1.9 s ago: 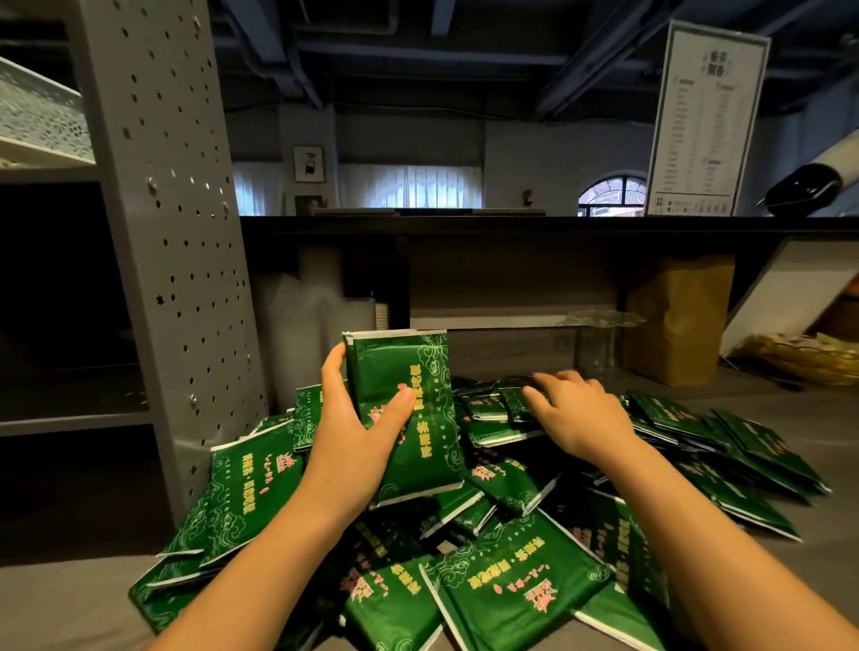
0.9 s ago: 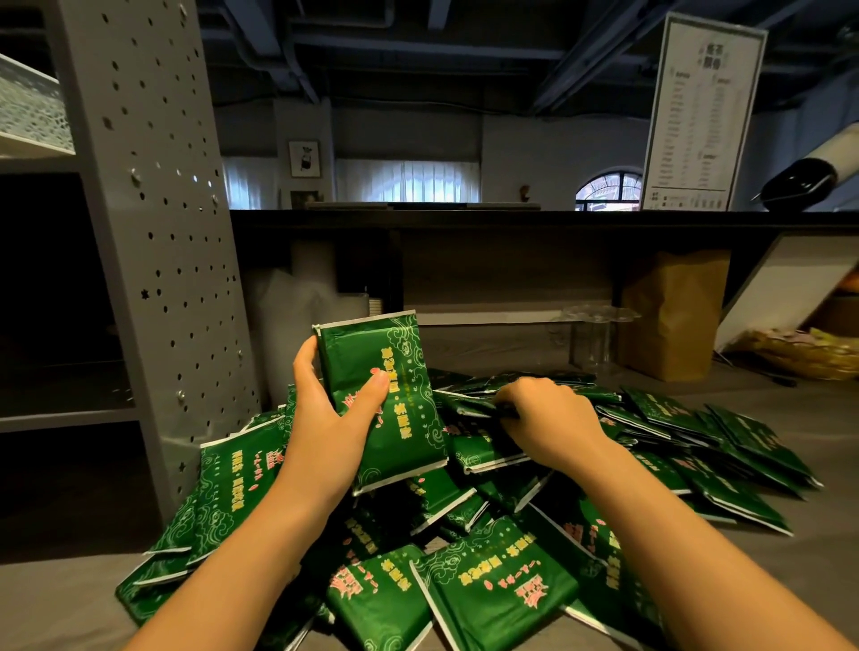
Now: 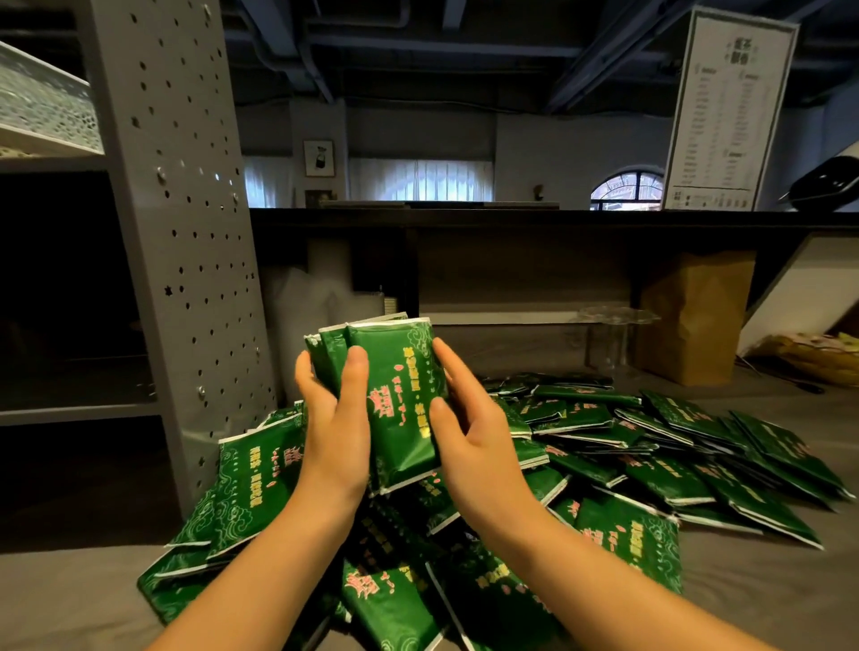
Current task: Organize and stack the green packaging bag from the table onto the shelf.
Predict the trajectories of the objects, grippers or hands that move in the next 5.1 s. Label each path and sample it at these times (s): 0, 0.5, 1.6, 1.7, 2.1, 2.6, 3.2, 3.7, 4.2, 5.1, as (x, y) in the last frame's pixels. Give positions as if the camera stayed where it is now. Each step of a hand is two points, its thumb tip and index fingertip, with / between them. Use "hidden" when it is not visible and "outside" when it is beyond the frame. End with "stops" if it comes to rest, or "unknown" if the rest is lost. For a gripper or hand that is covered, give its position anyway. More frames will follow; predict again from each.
stack of green packaging bags: (376, 400) (386, 398) (382, 395) (382, 394) (378, 395) (376, 402) (389, 399) (388, 399) (370, 391) (395, 410)
green packaging bag: (478, 414) (478, 414) (478, 429) (482, 427) (474, 342) (395, 396) hidden hidden hidden hidden
green packaging bag: hidden hidden hidden hidden (503, 446) (503, 446) (488, 445) (488, 433) (451, 363) (405, 412)
left hand: (365, 343)/(320, 331) (386, 361)/(325, 327) (385, 359)/(324, 324) (387, 360)/(324, 323) (377, 358)/(344, 339) (395, 335)/(308, 318) (402, 370)/(331, 307) (398, 370)/(332, 314) (375, 359)/(347, 334) (411, 377)/(339, 318)
right hand: (432, 398)/(427, 335) (466, 368)/(444, 338) (478, 449)/(499, 361) (486, 436)/(499, 355) (483, 357)/(493, 301) (410, 413)/(428, 339) (481, 399)/(484, 365) (488, 429)/(517, 344) (469, 370)/(463, 319) (439, 387)/(426, 329)

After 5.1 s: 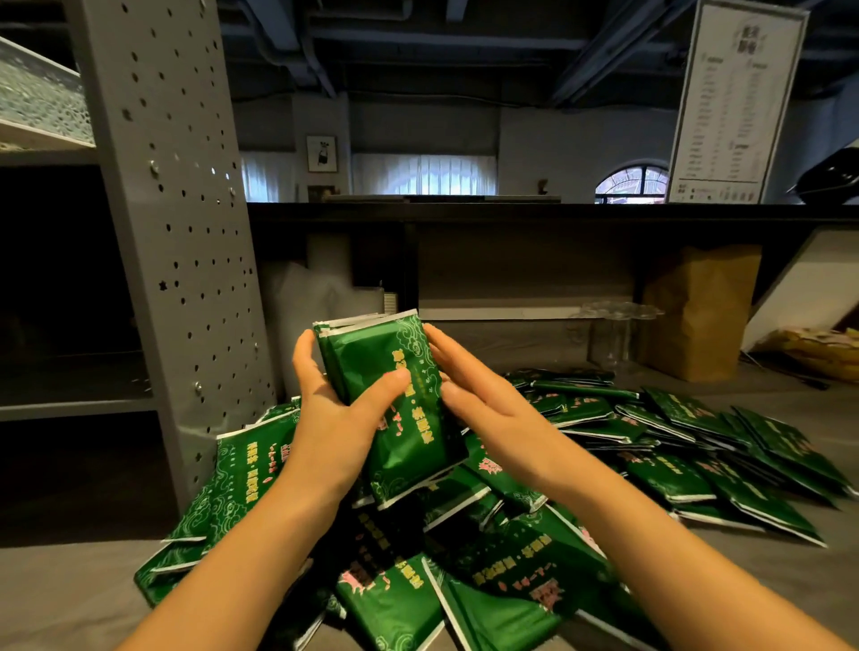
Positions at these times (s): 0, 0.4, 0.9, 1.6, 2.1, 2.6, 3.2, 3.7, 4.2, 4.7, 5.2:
stack of green packaging bags: (392, 405) (395, 406) (394, 406) (380, 395) (369, 404) (392, 408) (293, 450) outside outside outside outside
green packaging bag: (499, 475) (507, 468) (493, 460) (503, 377) (432, 395) hidden hidden hidden hidden hidden hidden
left hand: (408, 373)/(336, 313) (413, 376)/(338, 306) (411, 376)/(334, 308) (389, 359)/(322, 307) (368, 346)/(326, 318) (420, 384)/(341, 306) (287, 428)/(293, 329) outside outside outside outside
right hand: (437, 382)/(424, 324) (498, 443)/(504, 434) (491, 472)/(504, 411) (495, 384)/(484, 326) (429, 401)/(430, 334) (411, 391)/(438, 320) (294, 475)/(368, 300) outside/(153, 373) outside/(115, 419) outside/(115, 426) outside/(97, 440)

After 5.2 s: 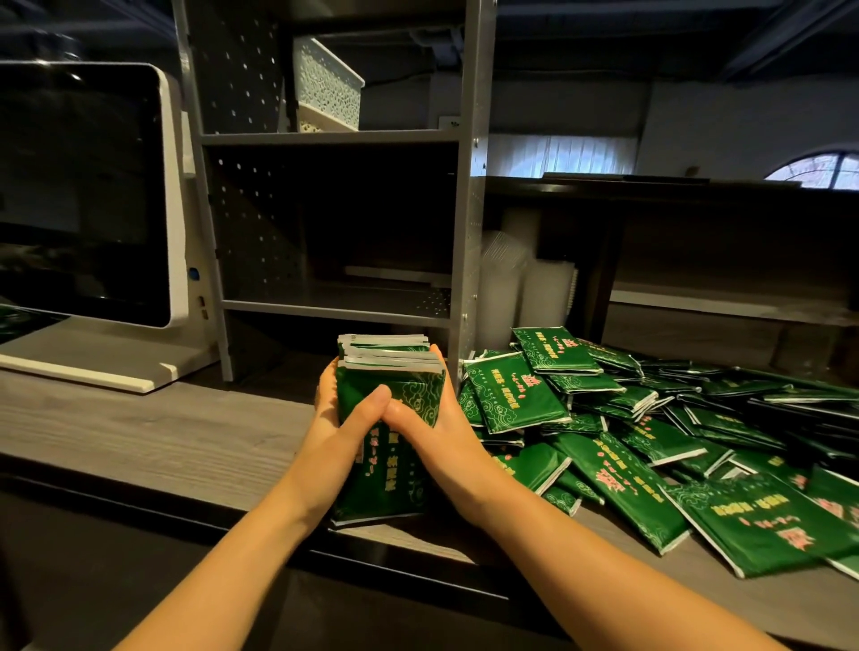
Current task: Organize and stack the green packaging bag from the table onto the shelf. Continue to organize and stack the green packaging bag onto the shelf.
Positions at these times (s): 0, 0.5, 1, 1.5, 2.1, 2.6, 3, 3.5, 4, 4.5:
stack of green packaging bags: (387, 430) (379, 379) (340, 253) (303, 244) (280, 262) (244, 257) (246, 258) (250, 258) (250, 258) hidden
left hand: (402, 398)/(372, 350) (394, 336)/(371, 314) (341, 245)/(325, 237) (321, 227)/(320, 259) (250, 217)/(277, 250) (240, 340)/(213, 273) (265, 313)/(215, 259) (380, 331)/(385, 289) (609, 377)/(601, 343) (609, 367)/(576, 333)
right hand: (369, 408)/(417, 341) (370, 376)/(385, 320) (332, 221)/(321, 238) (297, 296)/(319, 216) (285, 301)/(307, 233) (269, 286)/(282, 219) (264, 278)/(295, 206) (390, 294)/(393, 289) (645, 372)/(624, 353) (636, 356)/(625, 336)

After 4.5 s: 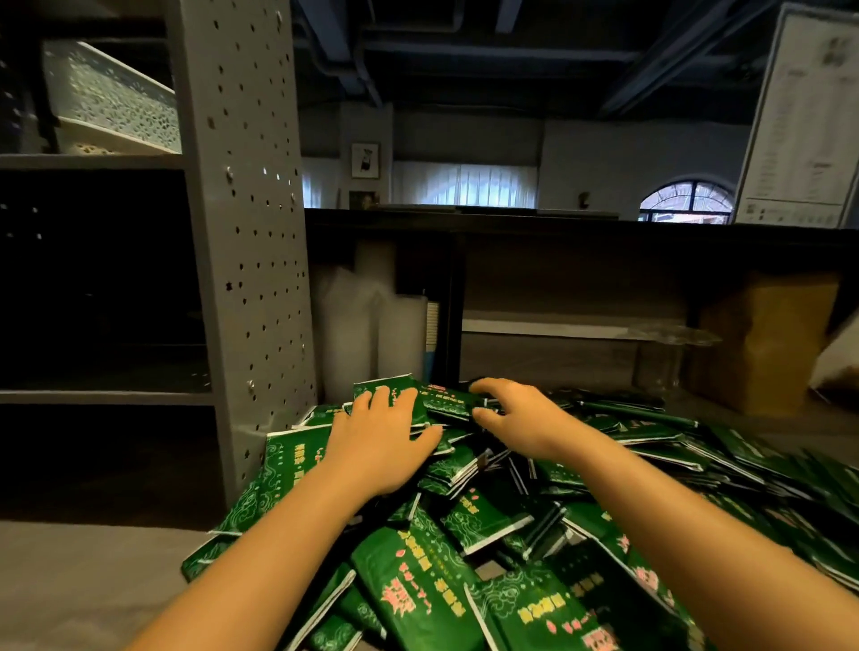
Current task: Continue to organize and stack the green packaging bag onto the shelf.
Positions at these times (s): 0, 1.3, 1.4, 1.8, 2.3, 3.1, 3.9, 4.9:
stack of green packaging bags: (392, 400) (455, 398) (437, 401) (373, 366) (409, 345) (415, 398) (435, 414) (388, 384)
green packaging bag: hidden hidden hidden hidden (473, 437) (547, 404) (439, 414) hidden
green packaging bag: hidden hidden hidden hidden hidden (490, 449) hidden (474, 439)
left hand: (439, 422)/(412, 382) (446, 380)/(407, 319) (432, 381)/(391, 311) (364, 356)/(339, 320) (397, 330)/(383, 301) (408, 377)/(385, 336) (440, 394)/(418, 350) (382, 371)/(354, 321)
right hand: (469, 406)/(465, 380) (490, 394)/(478, 350) (473, 404)/(462, 354) (445, 441)/(432, 395) (441, 477)/(470, 436) (565, 404)/(548, 369) (463, 426)/(467, 373) (465, 464)/(480, 430)

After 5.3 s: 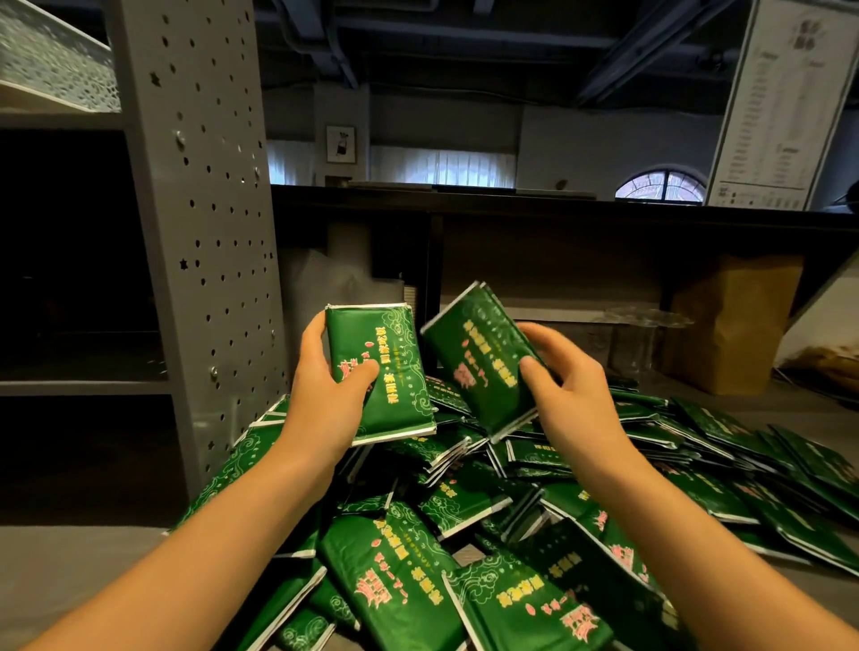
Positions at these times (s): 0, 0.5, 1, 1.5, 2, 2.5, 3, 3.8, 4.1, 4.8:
stack of green packaging bags: (380, 372) (402, 397) (389, 375) (339, 361) (348, 364) (358, 368) (383, 376) (412, 398) (379, 365) (357, 365)
green packaging bag: (483, 360) (428, 391) hidden hidden hidden hidden hidden hidden hidden hidden
green packaging bag: hidden hidden hidden hidden (437, 443) (449, 455) (485, 362) (414, 398) hidden hidden
left hand: (370, 358)/(347, 304) (410, 358)/(379, 320) (378, 356)/(339, 302) (332, 349)/(293, 299) (340, 348)/(302, 301) (350, 353)/(315, 302) (377, 359)/(344, 305) (415, 365)/(378, 313) (368, 340)/(335, 293) (350, 339)/(315, 297)
right hand: (522, 358)/(509, 322) (468, 394)/(464, 346) (480, 387)/(461, 355) (425, 446)/(420, 400) (415, 464)/(445, 435) (444, 494)/(454, 454) (507, 356)/(488, 338) (444, 399)/(456, 335) (462, 396)/(443, 365) (400, 493)/(434, 438)

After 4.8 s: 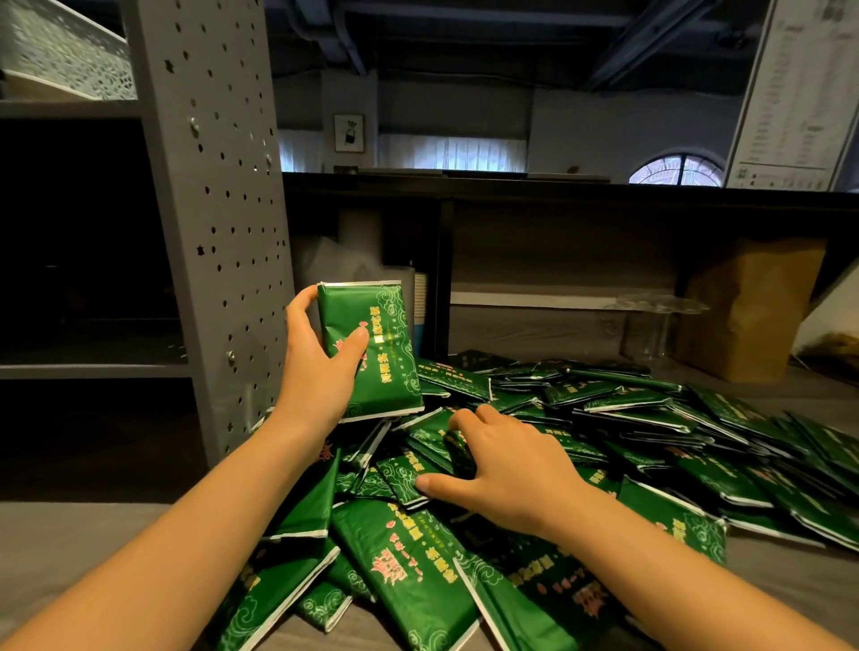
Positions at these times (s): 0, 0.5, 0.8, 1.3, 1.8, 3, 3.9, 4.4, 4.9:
stack of green packaging bags: (370, 350) (374, 350) (407, 377) (439, 397) (388, 357) (364, 345) (408, 386) (429, 386) (439, 391)
green packaging bag: (440, 440) (500, 386) (493, 361) (447, 399) hidden hidden hidden hidden hidden
green packaging bag: hidden hidden hidden hidden hidden (491, 382) (470, 371) (432, 386) hidden
left hand: (363, 324)/(328, 283) (366, 324)/(330, 285) (405, 343)/(380, 306) (445, 365)/(410, 318) (380, 330)/(346, 294) (360, 323)/(322, 293) (415, 343)/(385, 304) (439, 357)/(395, 307) (438, 356)/(399, 305)
right hand: (414, 475)/(446, 422) (504, 374)/(488, 373) (504, 348)/(490, 316) (458, 379)/(474, 321) (474, 389)/(455, 367) (505, 368)/(489, 371) (488, 370)/(474, 330) (456, 377)/(461, 326) (574, 396)/(574, 368)

